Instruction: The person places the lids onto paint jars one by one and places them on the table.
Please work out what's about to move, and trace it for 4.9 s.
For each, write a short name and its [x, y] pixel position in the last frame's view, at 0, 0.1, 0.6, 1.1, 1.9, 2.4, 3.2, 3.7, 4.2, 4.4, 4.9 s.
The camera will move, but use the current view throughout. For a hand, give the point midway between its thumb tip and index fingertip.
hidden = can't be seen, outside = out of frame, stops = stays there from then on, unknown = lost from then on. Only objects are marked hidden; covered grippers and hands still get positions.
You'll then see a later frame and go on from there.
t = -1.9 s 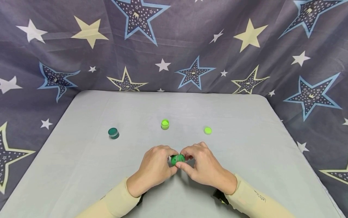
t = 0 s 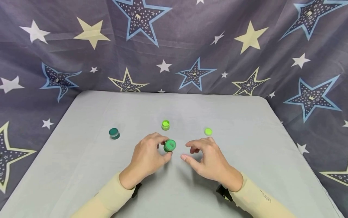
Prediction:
green paint jar: [168, 147] [167, 146] [159, 143] [151, 137] [143, 140] [143, 141] hidden hidden hidden hidden hidden
green jar lid: [171, 145] [169, 143] [161, 140] [153, 134] [144, 138] [143, 138] hidden hidden hidden hidden hidden
left hand: [166, 148] [165, 147] [158, 144] [149, 138] [139, 141] [140, 140] [154, 129] [160, 125] [161, 123] [161, 124] [162, 126]
right hand: [179, 151] [180, 151] [181, 150] [186, 150] [190, 150] [191, 150] [197, 142] [198, 140] stops

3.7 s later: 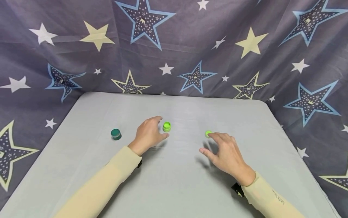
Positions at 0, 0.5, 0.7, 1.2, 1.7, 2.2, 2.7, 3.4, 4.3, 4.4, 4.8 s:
lime paint jar: [167, 127] [167, 127] [167, 127] [167, 126] [167, 126] [169, 129] [171, 134] [172, 141] [172, 147] [173, 148] [173, 150]
left hand: [161, 126] [162, 125] [163, 125] [163, 128] [163, 128] [164, 132] [167, 137] [169, 143] [170, 150] stops
right hand: [199, 142] [199, 141] [199, 140] [199, 140] [199, 140] [201, 137] [202, 134] [202, 131] [202, 133] stops

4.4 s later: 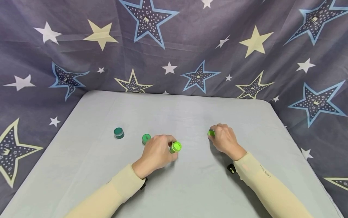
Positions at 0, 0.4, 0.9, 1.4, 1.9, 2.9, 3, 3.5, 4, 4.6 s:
lime paint jar: [176, 147] [176, 149] [175, 151] [175, 151] [175, 152] [176, 155] [176, 155] [177, 156] stops
lime jar lid: [211, 133] [211, 133] [208, 133] [205, 137] [202, 140] [197, 147] [196, 147] [192, 151] [189, 153] [186, 156]
left hand: [172, 150] [173, 151] [173, 152] [172, 153] [172, 154] [173, 157] [173, 157] [173, 158] stops
right hand: [205, 134] [205, 135] [202, 134] [198, 138] [195, 141] [190, 147] [189, 147] [185, 151] [182, 154] [180, 157]

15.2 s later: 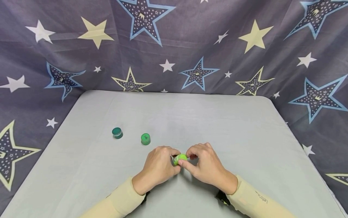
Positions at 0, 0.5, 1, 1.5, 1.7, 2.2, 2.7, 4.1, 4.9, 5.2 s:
lime paint jar: [177, 160] [177, 160] [177, 160] [177, 160] [177, 160] [177, 160] [177, 160] [175, 156] [152, 150] [144, 150]
lime jar lid: [183, 157] [183, 159] [183, 158] [182, 158] [182, 158] [183, 157] [182, 157] [178, 154] [154, 148] [144, 148]
left hand: [177, 161] [177, 161] [177, 161] [177, 161] [177, 160] [177, 161] [176, 161] [173, 157] [150, 152] [141, 150]
right hand: [179, 161] [177, 160] [176, 160] [176, 160] [176, 160] [176, 160] [177, 160] [181, 152] [184, 150] [186, 148]

